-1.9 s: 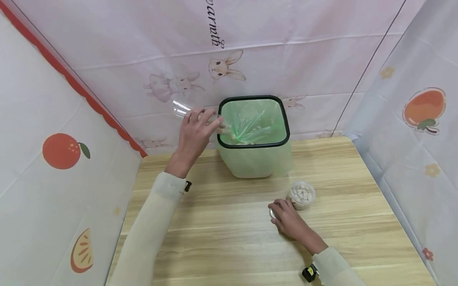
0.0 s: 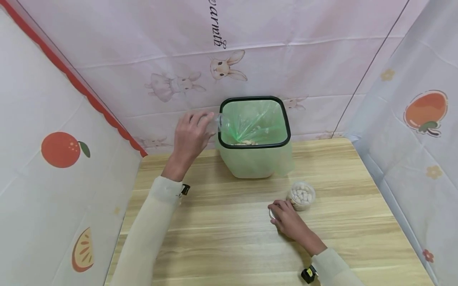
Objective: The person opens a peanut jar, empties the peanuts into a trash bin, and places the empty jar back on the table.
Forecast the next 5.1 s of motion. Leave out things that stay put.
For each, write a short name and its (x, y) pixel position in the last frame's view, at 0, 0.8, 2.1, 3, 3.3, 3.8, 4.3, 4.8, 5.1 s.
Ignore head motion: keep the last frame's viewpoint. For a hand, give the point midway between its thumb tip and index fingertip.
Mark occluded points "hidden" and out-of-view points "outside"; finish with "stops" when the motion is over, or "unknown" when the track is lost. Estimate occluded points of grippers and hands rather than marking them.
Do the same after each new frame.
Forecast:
tall narrow clear jar: (205, 124) (194, 135) (206, 179) (208, 184) stops
left hand: (211, 123) (193, 138) (202, 177) (205, 181) (206, 183) stops

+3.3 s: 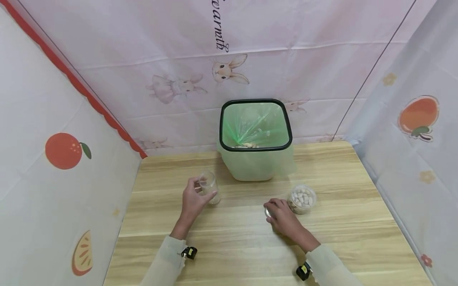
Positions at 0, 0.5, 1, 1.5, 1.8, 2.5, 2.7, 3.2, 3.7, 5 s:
left hand: (207, 185) (208, 186) (208, 187) (209, 186) (210, 187) (207, 187) (206, 188) (201, 195) (210, 207) (246, 206)
right hand: (262, 211) (261, 211) (261, 210) (262, 210) (262, 209) (260, 211) (260, 209) (262, 205) (268, 201) (284, 196)

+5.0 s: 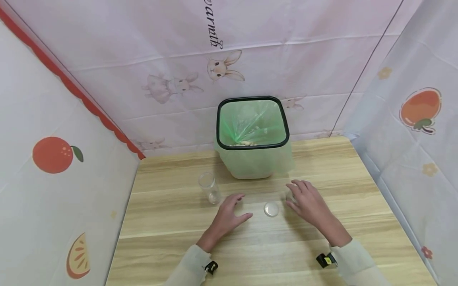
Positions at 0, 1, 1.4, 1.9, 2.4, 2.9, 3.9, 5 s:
wide clear peanut jar: (298, 196) (298, 196) (298, 196) (297, 194) (298, 195) (298, 193) (293, 193) (267, 192)
wide clear plastic lid: (302, 192) (302, 192) (302, 192) (300, 191) (301, 191) (301, 190) (295, 189) (270, 186)
left hand: (245, 204) (270, 198) (279, 198) (287, 197) (292, 196) (295, 194) (291, 192) (265, 189)
right hand: (284, 193) (289, 193) (290, 192) (291, 191) (291, 191) (291, 191) (288, 188) (261, 186)

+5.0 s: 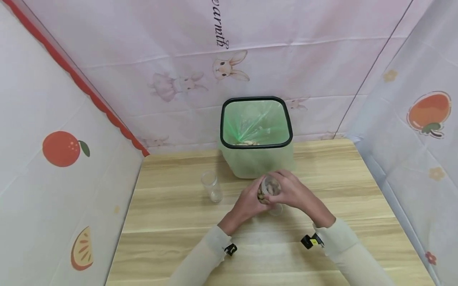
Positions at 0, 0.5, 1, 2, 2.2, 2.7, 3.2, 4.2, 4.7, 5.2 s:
wide clear peanut jar: (269, 191) (257, 192) (253, 192) (252, 194) (252, 191) (253, 190) stops
wide clear plastic lid: (272, 185) (261, 188) (257, 189) (258, 192) (259, 188) (259, 186) (259, 186) (258, 186) (260, 182) (260, 183)
left hand: (267, 189) (256, 190) (253, 192) (252, 194) (252, 192) (253, 190) (253, 190) (251, 189) stops
right hand: (263, 185) (252, 188) (249, 190) (248, 194) (251, 187) (251, 185) (251, 186) (250, 187) (251, 183) (252, 183)

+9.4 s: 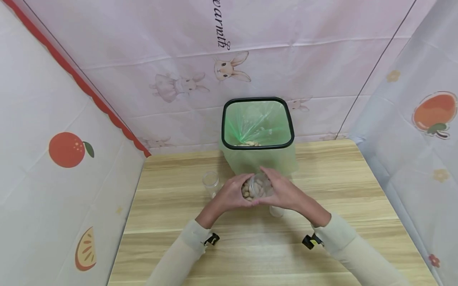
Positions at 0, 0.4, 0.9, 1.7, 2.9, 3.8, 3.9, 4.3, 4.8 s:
wide clear plastic lid: (261, 186) (260, 184) (262, 184) (260, 189) (264, 196) (269, 191) (269, 189) (275, 187) (281, 191)
right hand: (253, 184) (252, 183) (254, 184) (253, 189) (255, 196) (258, 190) (259, 189) (264, 186) (272, 188)

